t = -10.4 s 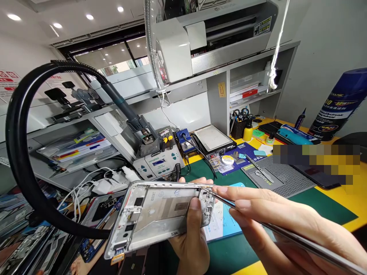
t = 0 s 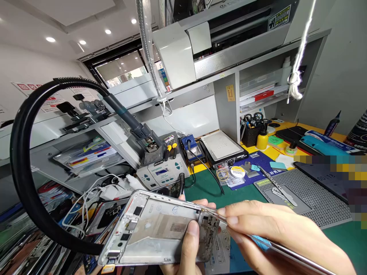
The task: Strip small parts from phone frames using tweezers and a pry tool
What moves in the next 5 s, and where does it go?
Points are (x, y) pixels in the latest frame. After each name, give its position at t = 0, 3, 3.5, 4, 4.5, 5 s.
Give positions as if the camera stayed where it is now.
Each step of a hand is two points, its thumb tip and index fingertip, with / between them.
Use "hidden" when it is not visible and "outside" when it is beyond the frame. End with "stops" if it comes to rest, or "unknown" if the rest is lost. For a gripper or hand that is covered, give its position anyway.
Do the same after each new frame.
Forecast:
silver phone frame: (161, 231) hidden (171, 226) (173, 224) stops

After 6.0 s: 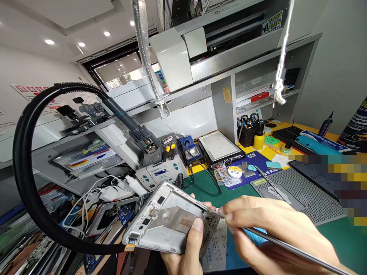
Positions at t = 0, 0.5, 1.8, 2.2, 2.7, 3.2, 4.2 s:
silver phone frame: (171, 221) (160, 217) (182, 206) (200, 201) (210, 217) (212, 221) (211, 223)
metal tweezers: (272, 241) (276, 237) (336, 219) hidden hidden hidden (258, 197)
left hand: (200, 215)/(189, 206) (185, 210)/(180, 200) (194, 229)/(189, 203) (192, 219)/(215, 220) (211, 225)/(231, 231) outside (201, 222)/(203, 218)
right hand: (240, 220)/(226, 227) (243, 215)/(231, 224) (277, 211)/(271, 206) (336, 238)/(313, 230) unknown

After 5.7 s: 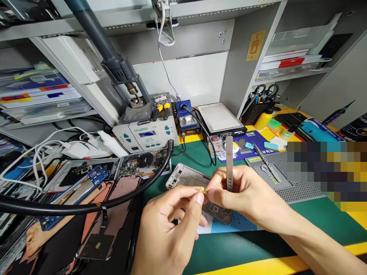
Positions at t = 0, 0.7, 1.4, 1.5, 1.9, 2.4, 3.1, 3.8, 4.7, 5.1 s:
metal tweezers: (229, 168) (228, 170) (226, 167) (226, 166) (225, 167) (234, 177) (235, 170) (233, 173) (227, 172) (227, 171)
small yellow flex cable part: (203, 191) (199, 193) (199, 193) (200, 192) (199, 191) (197, 194) (200, 192) (199, 193) (194, 189) (194, 190)
left hand: (203, 196)/(206, 201) (198, 196)/(198, 205) (202, 195)/(200, 205) (203, 196)/(200, 206) (197, 193)/(196, 204) (194, 194)/(195, 206) (201, 194)/(199, 201) (199, 193)/(196, 204) (192, 190)/(191, 202) (193, 190)/(194, 200)
right hand: (207, 197)/(214, 207) (207, 203)/(214, 210) (205, 197)/(212, 210) (206, 198)/(213, 210) (201, 199)/(207, 208) (201, 194)/(203, 212) (205, 200)/(216, 215) (199, 199)/(213, 213) (198, 195)/(201, 214) (198, 196)/(201, 211)

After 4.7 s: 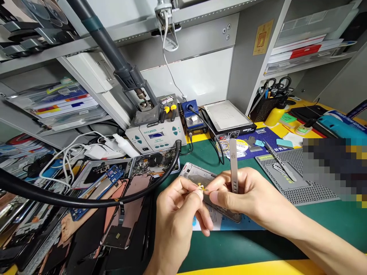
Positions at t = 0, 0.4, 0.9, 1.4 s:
metal tweezers: (234, 170) (234, 169) (251, 164) (251, 162)
small yellow flex cable part: (201, 186) (202, 187) (218, 196) (214, 194)
left hand: (200, 188)/(199, 199) (200, 188)/(202, 197) (199, 195)/(210, 196) (201, 200)/(210, 191)
right hand: (205, 192)/(209, 210) (206, 192)/(209, 208) (221, 191)/(216, 202) (216, 187)/(218, 203)

